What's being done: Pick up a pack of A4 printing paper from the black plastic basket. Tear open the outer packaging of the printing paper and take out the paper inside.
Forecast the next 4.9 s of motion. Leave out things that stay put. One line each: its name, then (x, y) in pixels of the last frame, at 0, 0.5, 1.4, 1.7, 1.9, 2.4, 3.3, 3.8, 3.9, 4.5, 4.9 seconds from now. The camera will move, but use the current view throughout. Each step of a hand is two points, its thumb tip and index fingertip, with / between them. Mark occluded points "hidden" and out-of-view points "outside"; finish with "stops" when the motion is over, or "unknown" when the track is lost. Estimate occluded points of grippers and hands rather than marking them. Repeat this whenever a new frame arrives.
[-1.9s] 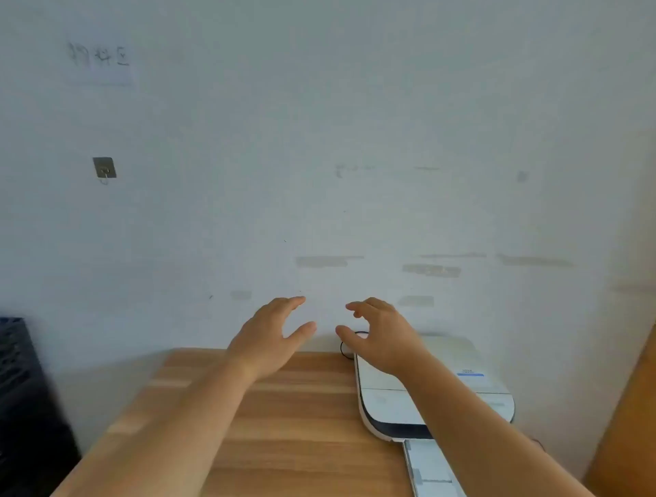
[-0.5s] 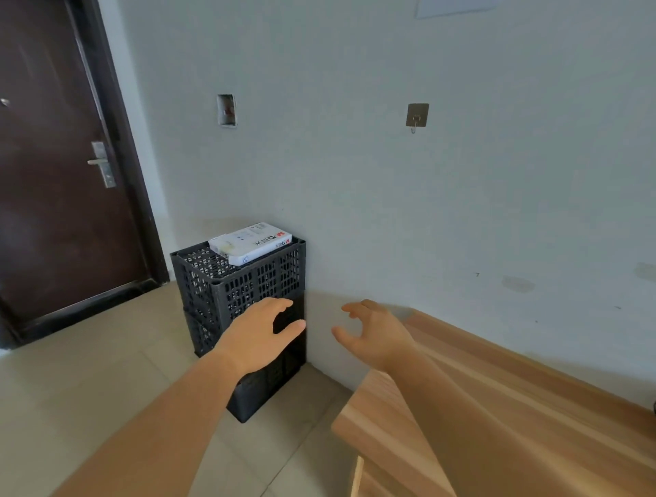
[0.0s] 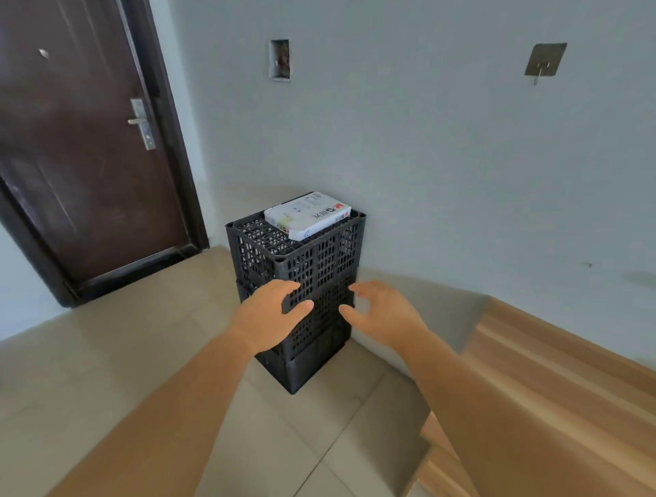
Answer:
left hand: (311, 300)/(300, 284) (248, 228)/(243, 219) (236, 209)/(241, 209) (253, 197)/(257, 195) (262, 197)/(267, 194) (273, 197)/(280, 197) (274, 203)/(280, 203) (272, 204)/(280, 204) (272, 205)/(279, 205) (276, 213)/(283, 211) (278, 226)/(289, 218)
right hand: (341, 304)/(350, 285) (275, 232)/(286, 223) (245, 212)/(261, 211) (261, 202)/(275, 201) (268, 200)/(282, 200) (279, 204)/(293, 205) (295, 221)/(296, 225) (271, 238)/(273, 238) (268, 237)/(272, 240) (285, 234)/(304, 227) (292, 238)/(310, 230)

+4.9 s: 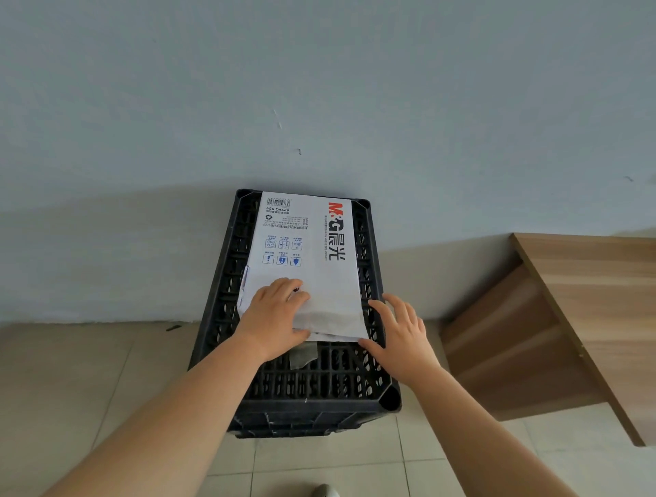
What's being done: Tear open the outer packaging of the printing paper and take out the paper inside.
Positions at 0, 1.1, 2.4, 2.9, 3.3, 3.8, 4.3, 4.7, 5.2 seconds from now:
white A4 paper sheets: hidden hidden (301, 309) (302, 312) (303, 313) (296, 317) (307, 334) (305, 341) (300, 369)
left hand: (310, 328)/(308, 293) (312, 299)/(306, 291) (290, 298)/(294, 298) (278, 306)/(289, 304) (276, 304)/(291, 294) (263, 358)/(281, 334) (270, 355)/(278, 351) (267, 334)/(262, 319) (244, 371)/(246, 348)
right hand: (360, 335)/(372, 298) (310, 302)/(321, 264) (313, 282)/(330, 248) (312, 287)/(328, 253) (312, 292)/(326, 257) (317, 310)/(326, 268) (356, 334)/(356, 343) (351, 352)/(353, 345) (362, 396)/(362, 388)

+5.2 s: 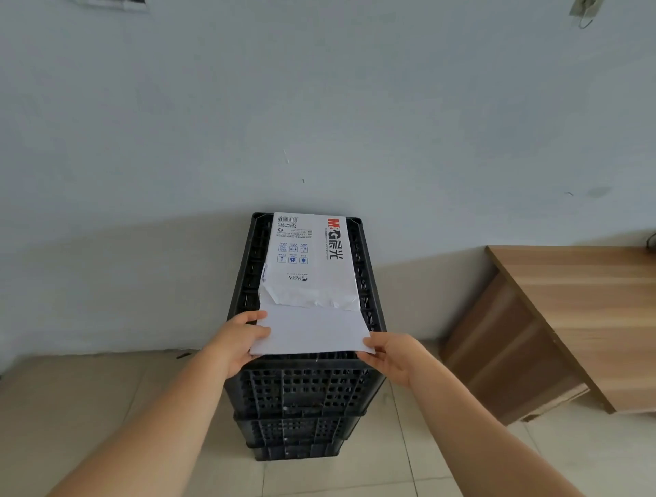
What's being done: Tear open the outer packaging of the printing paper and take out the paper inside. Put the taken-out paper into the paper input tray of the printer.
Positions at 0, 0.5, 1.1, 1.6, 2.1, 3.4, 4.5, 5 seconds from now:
white A4 paper sheets: (312, 329) (311, 337) (316, 370) (331, 335) (382, 286) outside outside outside
left hand: (269, 331)/(269, 316) (266, 350)/(271, 331) (248, 390)/(245, 352) (243, 398)/(244, 336) (297, 341)/(302, 289) outside outside outside
right hand: (361, 346)/(360, 344) (360, 346)/(357, 343) (375, 380)/(369, 363) (415, 362)/(402, 323) (459, 340)/(454, 300) outside outside outside

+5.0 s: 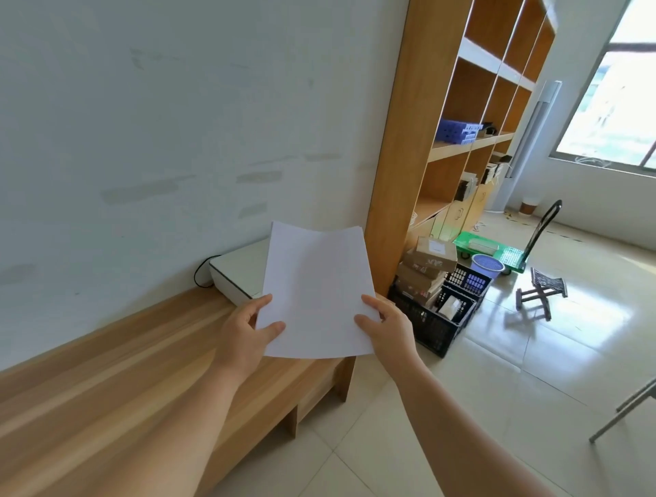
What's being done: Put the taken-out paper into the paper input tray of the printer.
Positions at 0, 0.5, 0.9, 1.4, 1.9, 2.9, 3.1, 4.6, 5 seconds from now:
white A4 paper sheets: (317, 292) (358, 268) (381, 257) (366, 260) (363, 279) (361, 320) (362, 321) (343, 312) (344, 316)
left hand: (284, 325)/(272, 296) (338, 289)/(324, 270) (372, 279)/(354, 264) (366, 280)/(347, 271) (367, 297)/(349, 291) (364, 341)/(353, 341) (365, 341)/(356, 342) (338, 330)/(329, 326) (342, 337)/(332, 333)
right hand: (360, 312)/(366, 293) (391, 280)/(392, 267) (407, 264)/(403, 253) (389, 258)/(382, 251) (382, 278)/(374, 272) (388, 319)/(380, 316) (390, 319)/(382, 316) (366, 304)/(358, 303) (370, 309)/(361, 308)

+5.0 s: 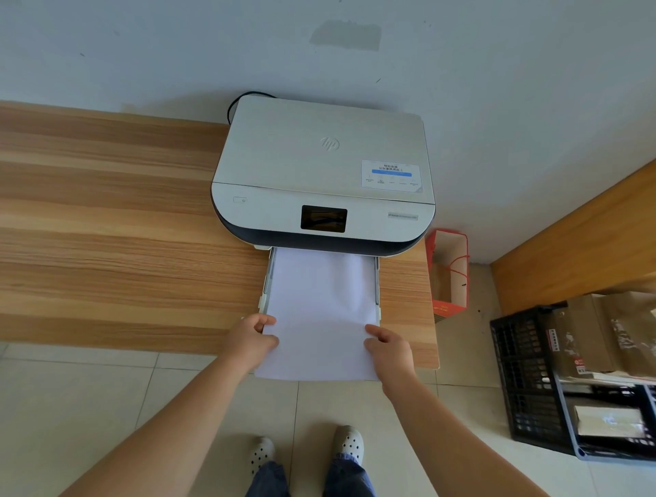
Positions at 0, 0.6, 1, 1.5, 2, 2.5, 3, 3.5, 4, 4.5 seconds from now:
white A4 paper sheets: (320, 313) (319, 309) (321, 298) (320, 290) (319, 291) (321, 291) (320, 298) stops
printer paper input tray: (321, 293) (321, 293) (321, 293) (321, 293) (321, 293) (319, 301) (319, 307) stops
left hand: (275, 340)/(275, 320) (267, 328)/(272, 308) (266, 310)/(272, 290) (266, 297)/(271, 279) (278, 298)/(281, 280) (291, 322)/(308, 289) (293, 339)/(308, 307) (292, 337)/(302, 304) stops
right hand: (372, 342)/(368, 324) (369, 334)/(365, 318) (369, 315)/(365, 300) (371, 293)/(367, 278) (356, 294)/(358, 277) (336, 334)/(328, 286) (338, 350)/(328, 305) (340, 346)/(333, 304) stops

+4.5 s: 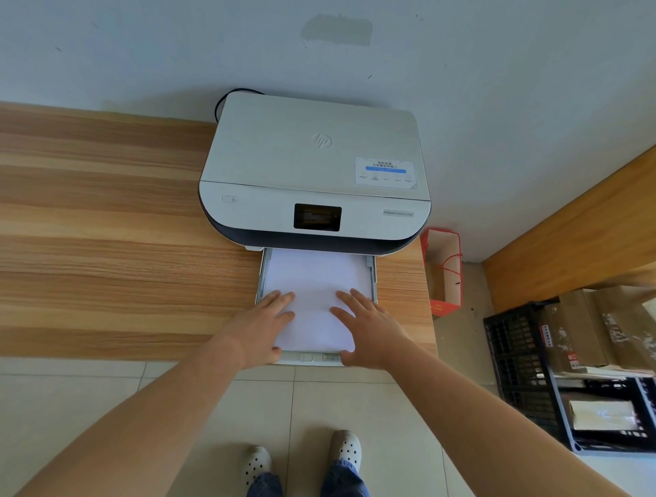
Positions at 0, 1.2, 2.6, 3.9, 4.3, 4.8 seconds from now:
white A4 paper sheets: (316, 299) (316, 300) (316, 300) (316, 299) (317, 287) (315, 268)
printer paper input tray: (316, 307) (315, 306) (315, 307) (316, 305) (317, 290) (315, 271)
left hand: (283, 342)/(297, 304) (262, 279)/(259, 291) (264, 280)/(263, 288) (288, 358)/(288, 314) (282, 334)/(290, 283) (284, 291)/(285, 239)
right hand: (339, 351)/(330, 302) (378, 289)/(377, 297) (375, 290)/(373, 293) (334, 353)/(334, 303) (335, 328)/(339, 274) (335, 290)/(339, 238)

